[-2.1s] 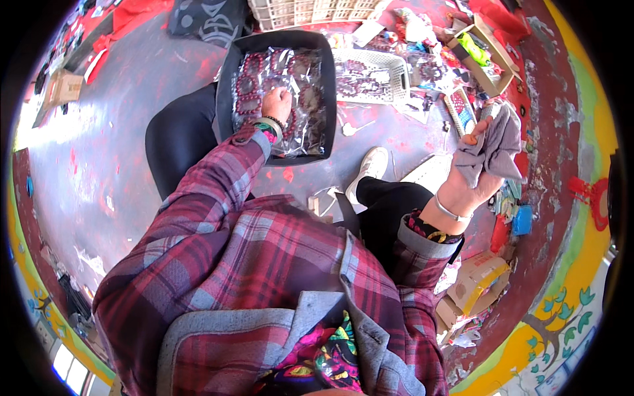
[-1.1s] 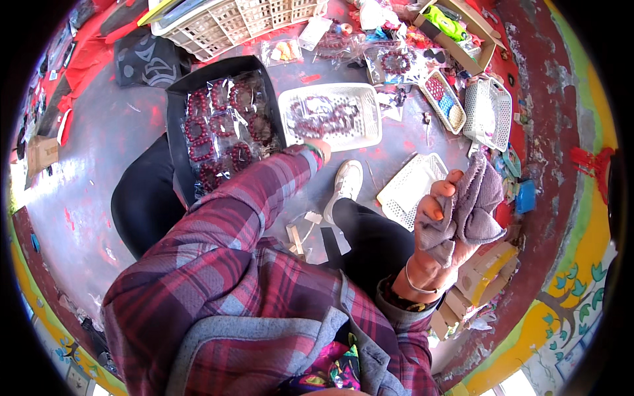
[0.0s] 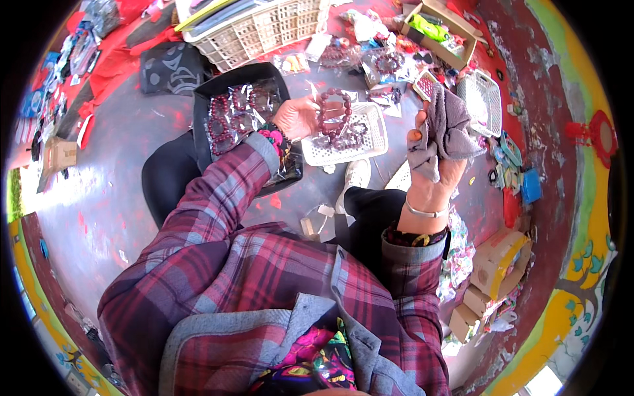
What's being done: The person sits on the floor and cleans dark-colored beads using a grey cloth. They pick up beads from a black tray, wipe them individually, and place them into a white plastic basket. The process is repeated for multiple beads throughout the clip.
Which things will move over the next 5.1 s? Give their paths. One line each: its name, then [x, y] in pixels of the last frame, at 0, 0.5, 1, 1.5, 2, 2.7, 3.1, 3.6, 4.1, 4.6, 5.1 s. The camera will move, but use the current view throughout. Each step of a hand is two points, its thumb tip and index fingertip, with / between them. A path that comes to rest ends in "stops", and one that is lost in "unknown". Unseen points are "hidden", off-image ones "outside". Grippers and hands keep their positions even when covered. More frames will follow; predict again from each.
grey cloth: [444, 129] [314, 116] [250, 124] [285, 104] [319, 153] [254, 148] [216, 148] [311, 100] [361, 126] [365, 137] [434, 161]
bagged dark red bead bracelet: [334, 111] [282, 122] [261, 154] [274, 151] [268, 139] [240, 122] [256, 108] [257, 154] [215, 128] [249, 128] [246, 123]
left hand: [316, 105]/[339, 93] [235, 103]/[273, 98] [229, 109]/[269, 101] [247, 127]/[266, 107] [246, 132]/[273, 108] [210, 96]/[258, 81] [226, 110]/[248, 94] [238, 113]/[279, 106] [196, 109]/[215, 103] [255, 109]/[257, 103] [311, 112]/[311, 108]
right hand: [463, 127]/[446, 99] [319, 124]/[330, 92] [254, 130]/[250, 100] [288, 99]/[297, 87] [303, 114]/[298, 113] [263, 172]/[251, 152] [230, 158]/[217, 136] [316, 82]/[319, 76] [376, 97]/[366, 90] [383, 108]/[373, 97] [465, 137]/[448, 118]

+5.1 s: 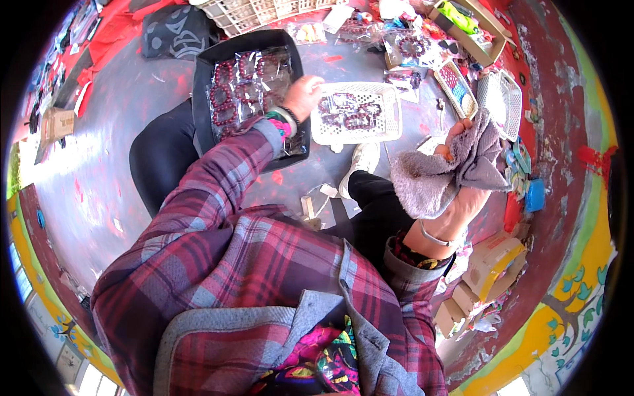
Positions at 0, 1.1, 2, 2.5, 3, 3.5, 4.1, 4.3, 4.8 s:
grey cloth: [456, 166] [452, 159] [279, 84] [360, 87] [342, 107] [320, 134] [275, 80] [336, 76] [358, 94]
bagged dark red bead bracelet: [342, 102] [353, 99] [321, 95] [269, 91] [284, 95] [241, 80] [281, 139] [295, 141] [207, 83]
left hand: [320, 86]/[321, 82] [345, 93]/[347, 93] [266, 92]/[307, 84] [217, 69]/[277, 56] [232, 65]/[288, 64] [218, 58]/[254, 42] [263, 87]/[296, 87] [275, 104]/[308, 99] [197, 74]/[202, 69]
right hand: [494, 147]/[479, 122] [482, 137]/[473, 117] [291, 86]/[298, 58] [376, 84]/[366, 66] [315, 107]/[306, 91] [325, 111]/[323, 84] [287, 89]/[290, 58] [346, 66]/[352, 55] [370, 70]/[371, 61]

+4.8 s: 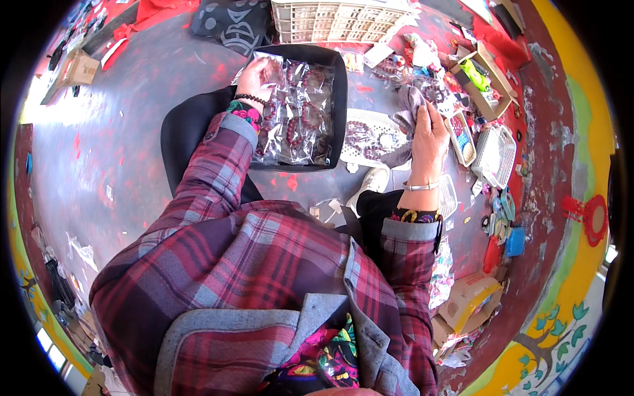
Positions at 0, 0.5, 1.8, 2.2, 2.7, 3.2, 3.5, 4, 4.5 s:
grey cloth: [406, 121] [389, 113] [384, 125] [472, 165] [486, 199] [484, 195] [477, 194] [453, 156] [405, 112]
bagged dark red bead bracelet: [269, 74] [279, 106] hidden hidden hidden hidden hidden hidden hidden
bagged dark red bead bracelet: hidden hidden [355, 133] [355, 133] [355, 133] [360, 133] [366, 130] [385, 99] [355, 101]
left hand: [260, 63]/[267, 60] [276, 102]/[278, 99] [270, 86]/[263, 78] [320, 72]/[317, 68] [350, 138]/[350, 128] [355, 131]/[352, 130] [364, 127]/[361, 126] [363, 88]/[393, 79] [328, 63]/[371, 77]
right hand: [421, 106]/[420, 99] [403, 101]/[401, 92] [404, 114]/[403, 105] [492, 163]/[478, 135] [498, 204]/[492, 178] [499, 202]/[490, 176] [494, 195]/[485, 169] [474, 154]/[462, 132] [402, 128]/[414, 104]

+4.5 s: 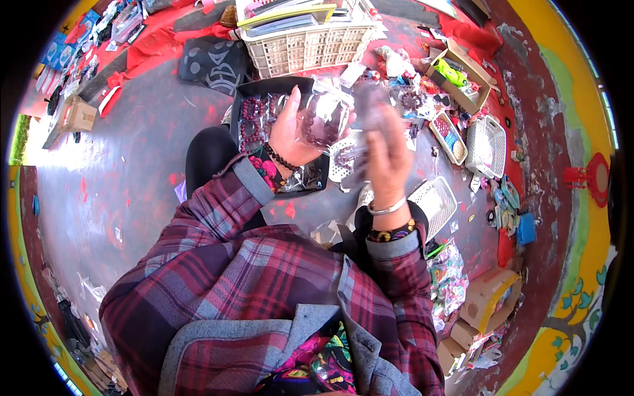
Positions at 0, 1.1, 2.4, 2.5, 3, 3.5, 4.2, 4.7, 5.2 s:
grey cloth: [368, 119] [395, 119] [353, 121] [372, 115] [370, 117] [361, 127] [378, 131] [458, 169] [475, 185]
bagged dark red bead bracelet: [325, 119] [325, 124] [343, 168] [337, 159] [261, 149] [280, 176] [293, 177] hidden hidden
left hand: [295, 89]/[336, 94] [315, 112]/[338, 112] [343, 151]/[356, 141] [335, 145]/[348, 136] [255, 145]/[258, 139] [280, 173]/[287, 167] [282, 179]/[287, 176] [345, 158]/[347, 156] [344, 165]/[352, 149]
right hand: [368, 134]/[374, 109] [412, 113]/[397, 110] [367, 111]/[369, 108] [385, 108]/[385, 107] [384, 103]/[380, 102] [374, 111]/[376, 109] [399, 119]/[394, 114] [473, 161]/[469, 149] [484, 180]/[477, 168]

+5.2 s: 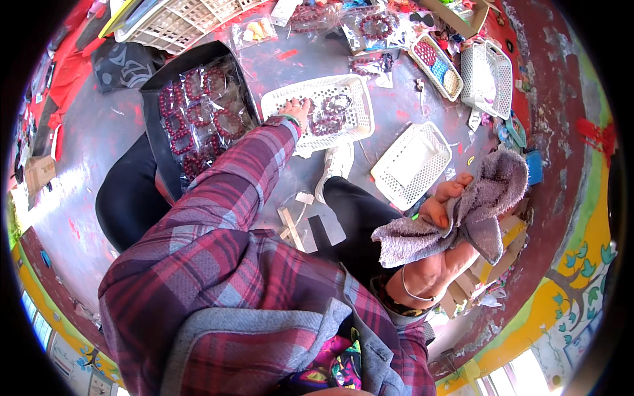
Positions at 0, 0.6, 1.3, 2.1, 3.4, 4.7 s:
grey cloth: [471, 210] [436, 184] [180, 167] [298, 100] [263, 97] [288, 142]
bagged dark red bead bracelet: [302, 108] [296, 105] [254, 135] [185, 196] [215, 187] [249, 143]
left hand: [299, 123]/[307, 98] [265, 115]/[306, 93] [194, 178]/[219, 146] [154, 203]/[197, 160] [177, 152]/[204, 163] [246, 136]/[248, 128]
right hand: [488, 204]/[481, 178] [464, 185]/[458, 149] [194, 173]/[184, 128] [337, 81]/[312, 79] [268, 96]/[272, 91] [311, 115]/[299, 103]

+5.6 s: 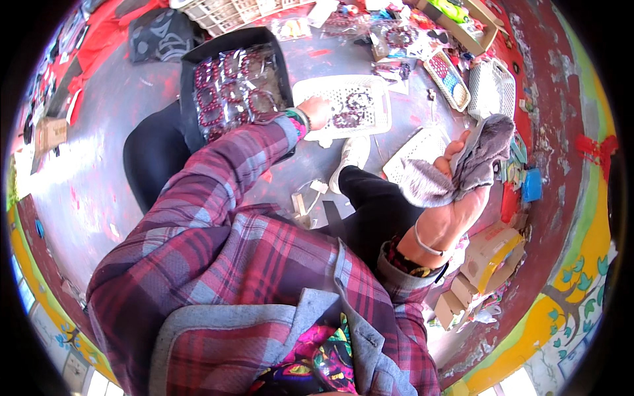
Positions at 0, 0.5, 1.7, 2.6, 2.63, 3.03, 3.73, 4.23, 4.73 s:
grey cloth: [466, 166] [475, 178] [268, 104] [332, 69] [338, 70] [352, 69] [219, 129] [301, 81] [333, 84]
bagged dark red bead bracelet: hidden [320, 118] [258, 121] [260, 127] [259, 128] [274, 145] [276, 145] [278, 145] [206, 100]
left hand: [325, 112]/[328, 108] [324, 121]/[323, 110] [238, 78]/[282, 75] [241, 87]/[281, 97] [237, 87]/[283, 99] [271, 104]/[289, 121] [234, 74]/[273, 80] [251, 91]/[293, 114] [201, 92]/[209, 82]
right hand: [487, 160]/[481, 138] [491, 175]/[480, 151] [279, 128]/[289, 77] [347, 56]/[335, 57] [356, 56]/[342, 56] [376, 60]/[364, 58] [243, 144]/[233, 110] [309, 79]/[315, 71] [346, 66]/[341, 63]

